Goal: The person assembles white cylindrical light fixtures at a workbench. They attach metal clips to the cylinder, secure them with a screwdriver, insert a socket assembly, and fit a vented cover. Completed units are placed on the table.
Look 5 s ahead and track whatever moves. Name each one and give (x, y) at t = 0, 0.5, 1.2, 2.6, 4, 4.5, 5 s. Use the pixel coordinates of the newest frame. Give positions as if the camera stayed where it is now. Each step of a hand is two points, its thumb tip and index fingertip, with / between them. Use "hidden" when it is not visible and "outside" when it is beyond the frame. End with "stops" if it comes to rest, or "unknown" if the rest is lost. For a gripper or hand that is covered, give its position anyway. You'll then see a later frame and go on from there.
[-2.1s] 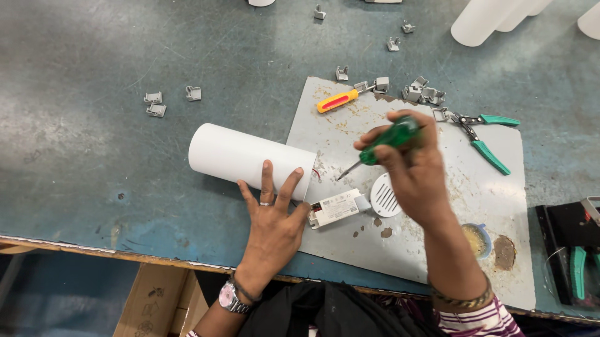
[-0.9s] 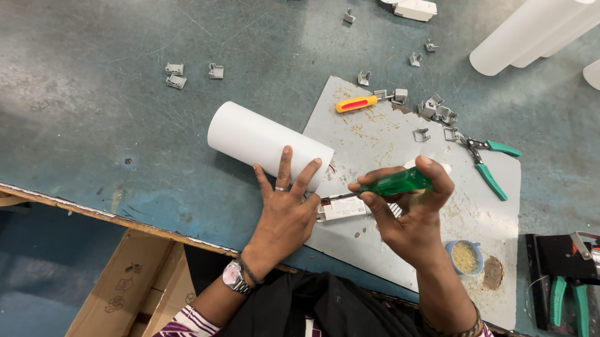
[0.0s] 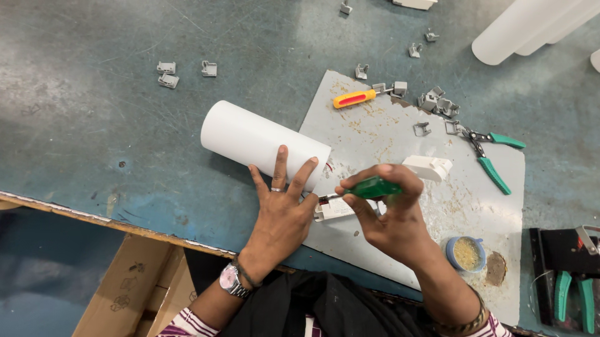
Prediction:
white cylindrical light housing: (265, 145) (270, 142) (279, 147) (265, 168) (268, 166) (264, 163) (265, 160)
green-handled screwdriver: (363, 190) (367, 184) (358, 165) (348, 198) (343, 215) (344, 210) (356, 203)
white rectangular LED driver: (340, 207) (340, 208) (344, 208) (330, 218) (330, 225) (330, 218) (332, 213)
left hand: (312, 202)/(312, 204) (312, 200)/(316, 201) (320, 204)/(319, 205) (305, 222)/(305, 220) (304, 226)/(310, 225) (309, 221)/(305, 222) (308, 220)/(303, 224)
right hand: (346, 198)/(380, 171) (348, 192)/(386, 160) (343, 176)/(354, 167) (334, 220)/(339, 187) (342, 234)/(336, 206) (342, 228)/(337, 202) (349, 218)/(347, 182)

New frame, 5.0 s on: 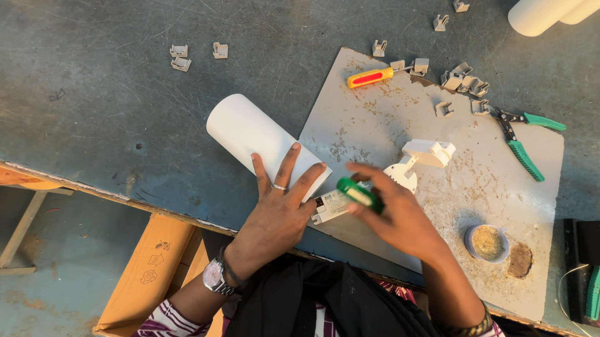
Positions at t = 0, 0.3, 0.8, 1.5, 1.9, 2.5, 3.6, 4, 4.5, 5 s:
white cylindrical light housing: (266, 147) (265, 145) (266, 142) (264, 140) (264, 140) (264, 132) (252, 149) (249, 152) (233, 181) (242, 174)
green-handled screwdriver: (359, 194) (404, 203) (399, 216) (373, 189) (374, 187) (364, 186) (358, 128) (278, 98) stops
white rectangular LED driver: (335, 203) (342, 201) (343, 200) (339, 200) (338, 201) (334, 195) (331, 202) (324, 203) (332, 200) (337, 175)
left hand: (309, 210)/(305, 214) (311, 207)/(308, 208) (310, 204)/(312, 207) (305, 201)/(312, 202) (304, 202)/(314, 200) (312, 198)/(306, 198) (289, 214)/(297, 208) (268, 210)/(290, 151) (269, 225)/(290, 154) (280, 202)/(290, 139)
right hand: (351, 209)/(350, 172) (390, 222)/(430, 177) (383, 231)/(413, 195) (350, 202)/(386, 170) (349, 202)/(387, 168) (336, 194)/(374, 164) (350, 139)/(368, 131) (330, 150)/(321, 148) (335, 185)/(338, 184) (339, 152)/(345, 153)

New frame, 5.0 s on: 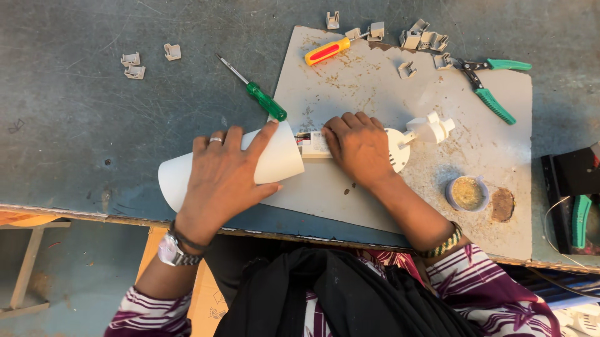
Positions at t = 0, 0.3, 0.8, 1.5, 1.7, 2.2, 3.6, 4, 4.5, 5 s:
white cylindrical light housing: (232, 166) (236, 167) (234, 167) (229, 171) (227, 171) (237, 177) (228, 174) (220, 168) (220, 177) (218, 184)
green-handled screwdriver: (254, 91) (254, 91) (254, 91) (254, 91) (254, 91) (254, 91) (254, 91) (254, 91) (254, 91) (269, 58)
small grey clip: (407, 70) (388, 74) (357, 79) (314, 125) (309, 125) (314, 145) (306, 154) (298, 153) (303, 158) (303, 158)
left hand: (274, 187)/(272, 122) (280, 183)/(277, 122) (279, 179)/(276, 121) (271, 191)/(276, 128) (268, 198)/(276, 134) (279, 202)/(284, 137) (273, 196)/(273, 128) (266, 191)/(266, 120) (264, 191)/(265, 126) (260, 200)/(260, 135)
right hand: (322, 128)/(329, 127) (367, 86)/(370, 61) (353, 89)/(351, 71) (307, 135)/(300, 118) (303, 136)/(294, 116) (313, 159)/(304, 137) (307, 159)/(300, 145) (302, 153)/(298, 149) (274, 117)/(279, 112) (250, 42)/(244, 33)

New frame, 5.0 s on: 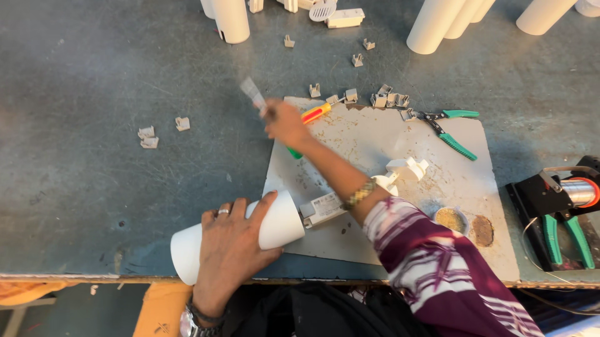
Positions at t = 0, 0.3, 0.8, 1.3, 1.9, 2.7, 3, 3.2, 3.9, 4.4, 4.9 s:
white cylindrical light housing: (238, 236) (236, 228) (233, 220) (230, 211) (225, 210) (235, 204) (234, 201) (240, 206) (246, 251) (205, 262) (148, 285)
green-handled screwdriver: (274, 124) (351, 133) (362, 161) (346, 163) (320, 166) (312, 153) (317, 152) stops
white rectangular LED driver: (324, 209) (324, 209) (324, 209) (324, 209) (324, 209) (324, 209) (324, 209) (324, 209) (340, 201) (333, 168) (208, 193)
round vented cover with track adapter: (389, 181) (389, 181) (389, 181) (389, 181) (389, 181) (389, 181) (389, 181) (382, 184) (381, 197) (449, 89) (219, 99)
left hand: (276, 248)/(274, 189) (281, 242)/(274, 181) (281, 236)/(273, 176) (275, 233)/(268, 174) (273, 232)/(266, 174) (278, 233)/(268, 174) (278, 231)/(269, 171) (282, 231)/(272, 172) (288, 251)/(265, 181) (285, 235)/(219, 196) (260, 206)/(224, 171)
right hand: (259, 114)/(253, 107) (347, 104)/(340, 136) (351, 148)/(349, 173) (331, 146)/(328, 177) (298, 153)/(305, 175) (292, 160)/(288, 153) (364, 157)/(367, 134) (381, 181)/(392, 156) (384, 195)/(386, 182) (458, 42)/(455, 16) (242, 7)/outside

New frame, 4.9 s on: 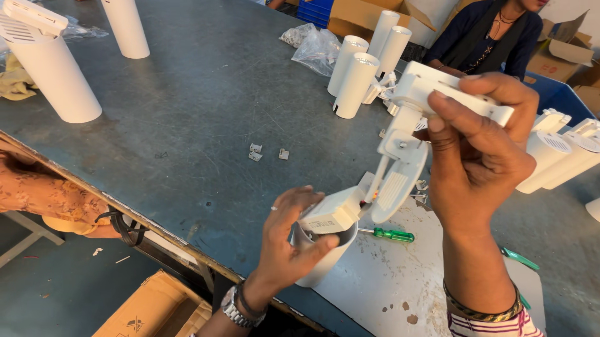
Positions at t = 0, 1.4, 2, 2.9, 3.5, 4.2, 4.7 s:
white cylindrical light housing: (321, 248) (358, 243) (358, 243) (358, 243) (358, 243) (358, 243) (343, 238)
white rectangular LED driver: (335, 211) (361, 230) stops
round vented cover with track adapter: (408, 154) (311, 196) (343, 176) (377, 155) (378, 154) (395, 166) (402, 209)
left hand: (336, 245)/(318, 203) (297, 160)/(291, 132) (353, 133)/(332, 123) (398, 152)/(394, 73) (405, 157)/(405, 82) (362, 167)/(347, 123) (328, 292)/(337, 224)
right hand: (431, 109)/(434, 101) (329, 251)/(333, 154) (345, 191)/(370, 146) (413, 143)/(393, 126) (403, 113)/(395, 126) (395, 155)/(397, 139) (403, 207)/(411, 192)

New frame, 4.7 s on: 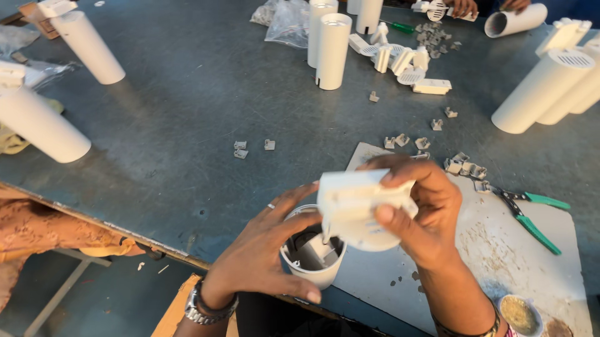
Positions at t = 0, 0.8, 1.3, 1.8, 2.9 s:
white cylindrical light housing: (314, 251) (325, 256) (329, 239) (335, 245) (220, 169)
round vented cover with track adapter: (366, 213) (362, 219) (356, 206) (346, 224) (201, 132)
left hand: (320, 300)/(324, 224) (330, 297)/(316, 232) (364, 266)/(330, 240) (364, 277)/(314, 223) (257, 159)/(195, 147)
right hand: (377, 203)/(385, 183) (374, 217)/(384, 193) (359, 211)/(372, 186) (338, 228)/(346, 202) (391, 267)/(391, 225)

